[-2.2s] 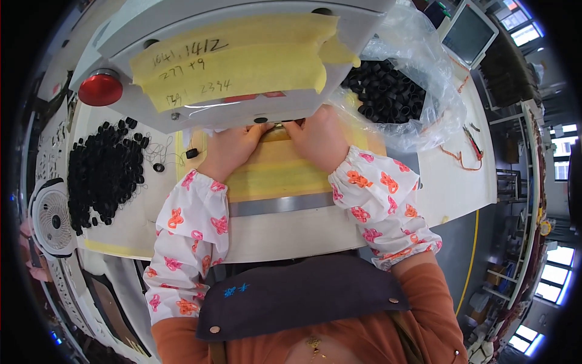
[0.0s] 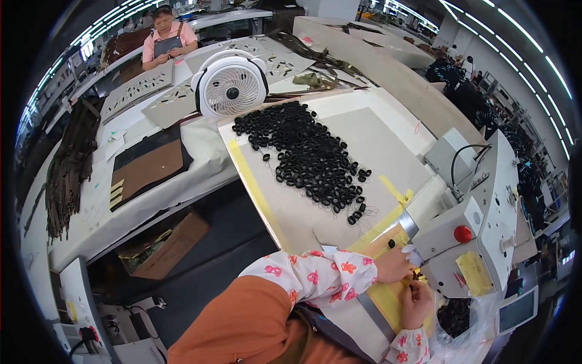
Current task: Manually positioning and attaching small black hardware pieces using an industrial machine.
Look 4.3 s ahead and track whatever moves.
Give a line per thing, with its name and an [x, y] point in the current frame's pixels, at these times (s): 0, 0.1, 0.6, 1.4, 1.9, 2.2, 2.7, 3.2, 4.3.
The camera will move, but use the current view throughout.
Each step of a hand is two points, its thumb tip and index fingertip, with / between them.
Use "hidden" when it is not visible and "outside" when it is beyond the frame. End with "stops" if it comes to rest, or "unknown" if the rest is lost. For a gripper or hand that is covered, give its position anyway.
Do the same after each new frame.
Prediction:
small black loop: [411, 287] [409, 288] [411, 293] [399, 279] [403, 277] [405, 279] [406, 278] [407, 279] [411, 271]
left hand: [411, 273]/[412, 266] [413, 268]/[412, 262] [407, 278]/[409, 272] [401, 287]/[395, 283] [401, 282]/[400, 277] [399, 279]/[399, 273] [403, 278]/[400, 270] [405, 275]/[402, 268] [408, 269]/[405, 264]
right hand: [412, 291]/[414, 285] [408, 290]/[410, 285] [410, 294]/[412, 289] [400, 290]/[409, 282] [401, 287]/[408, 283] [404, 285]/[410, 285] [411, 285]/[414, 284] [412, 284]/[414, 284] [415, 277]/[417, 281]

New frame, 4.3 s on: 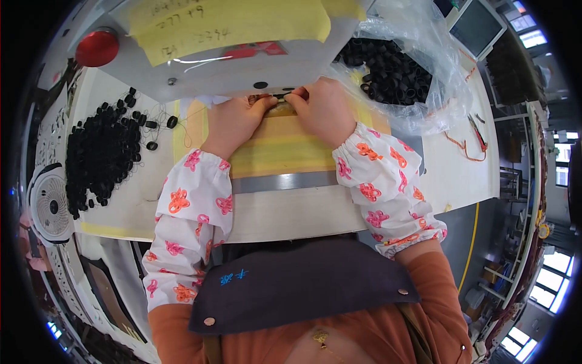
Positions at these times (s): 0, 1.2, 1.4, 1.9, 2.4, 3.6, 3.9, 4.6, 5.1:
small black loop: [280, 96] hidden hidden [275, 114] [289, 108] [281, 107] [284, 107] [296, 111] [191, 143]
left hand: [272, 100]/[268, 98] [299, 128]/[297, 124] [289, 121]/[288, 114] [286, 124]/[282, 119] [277, 118]/[271, 107] [273, 111]/[270, 103] [273, 112]/[271, 107] [276, 115]/[266, 116] [210, 114]/[206, 114]
right hand: [291, 97]/[300, 97] [302, 157]/[299, 148] [304, 122]/[302, 118] [295, 120]/[303, 112] [296, 113]/[300, 111] [296, 110]/[302, 107] [296, 110]/[302, 109] [291, 110]/[297, 106] [357, 88]/[363, 85]

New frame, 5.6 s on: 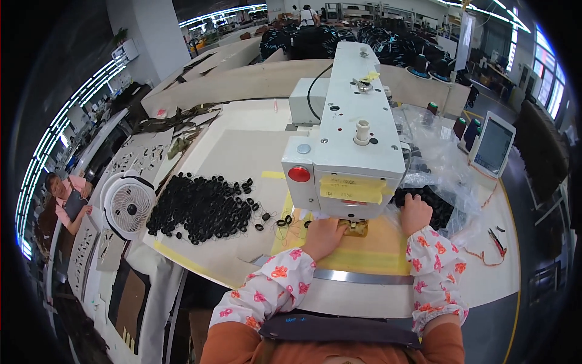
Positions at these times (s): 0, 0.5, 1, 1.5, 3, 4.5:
left hand: [345, 226]/[337, 221] [339, 221]/[335, 217] [347, 228]/[343, 224] [350, 240]/[349, 237] [348, 224]/[344, 220] [348, 245]/[350, 242]
right hand: [403, 207]/[410, 202] [401, 207]/[402, 202] [358, 238]/[361, 226] [356, 244]/[354, 237] [361, 224]/[362, 223] [353, 231]/[360, 228]

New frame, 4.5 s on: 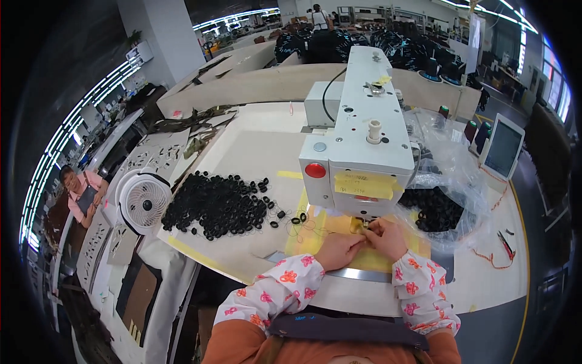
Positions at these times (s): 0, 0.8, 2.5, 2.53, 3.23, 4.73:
small black loop: [366, 226] [371, 229] [368, 224] [367, 224] [364, 225] [327, 220]
left hand: [361, 243]/[363, 240] [363, 228]/[358, 227] [360, 224]/[356, 220] [360, 224]/[356, 220] [357, 225]/[354, 223] [303, 214]/[304, 203]
right hand: [366, 230]/[373, 227] [373, 236]/[373, 232] [375, 224]/[377, 223] [375, 224]/[377, 223] [371, 226]/[375, 225] [401, 212]/[403, 212]

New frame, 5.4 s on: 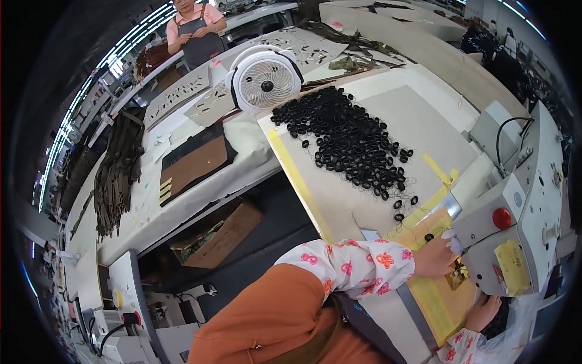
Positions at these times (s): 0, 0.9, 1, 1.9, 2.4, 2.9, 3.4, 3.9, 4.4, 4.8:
small black loop: hidden [460, 284] [459, 285] [451, 271] [449, 277] [447, 276] [440, 276] [445, 271] [450, 267] [451, 268]
left hand: [450, 269]/[456, 252] [454, 265]/[451, 261] [455, 265]/[452, 260] [442, 251]/[444, 256] [442, 274]/[448, 270] [447, 275]/[447, 273] [441, 284]/[442, 279] [445, 276]/[442, 271] [444, 268]/[441, 261] [448, 262]/[448, 255]
right hand: [486, 295]/[495, 285] [464, 288]/[468, 284] [459, 288]/[462, 285] [448, 276]/[455, 270] [455, 279]/[453, 276] [446, 281]/[449, 276] [441, 286]/[448, 280] [443, 282]/[450, 280] [450, 276]/[455, 276] [455, 274]/[457, 275]

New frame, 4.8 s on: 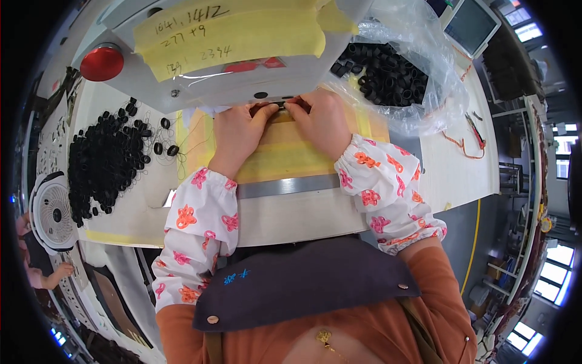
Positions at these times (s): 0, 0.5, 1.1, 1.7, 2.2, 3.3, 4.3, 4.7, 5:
left hand: [271, 106]/[265, 101] [271, 104]/[264, 100] [268, 109]/[261, 106] [283, 107]/[277, 100] [289, 137]/[291, 133] [278, 120]/[276, 111] [272, 111]/[267, 101] [273, 110]/[268, 103] [272, 107]/[260, 109]
right hand: [291, 105]/[294, 104] [291, 104]/[297, 103] [288, 105]/[295, 103] [302, 104]/[304, 95] [293, 114]/[297, 111] [286, 118]/[289, 115] [294, 106]/[298, 102] [294, 105]/[298, 101] [289, 104]/[295, 100]

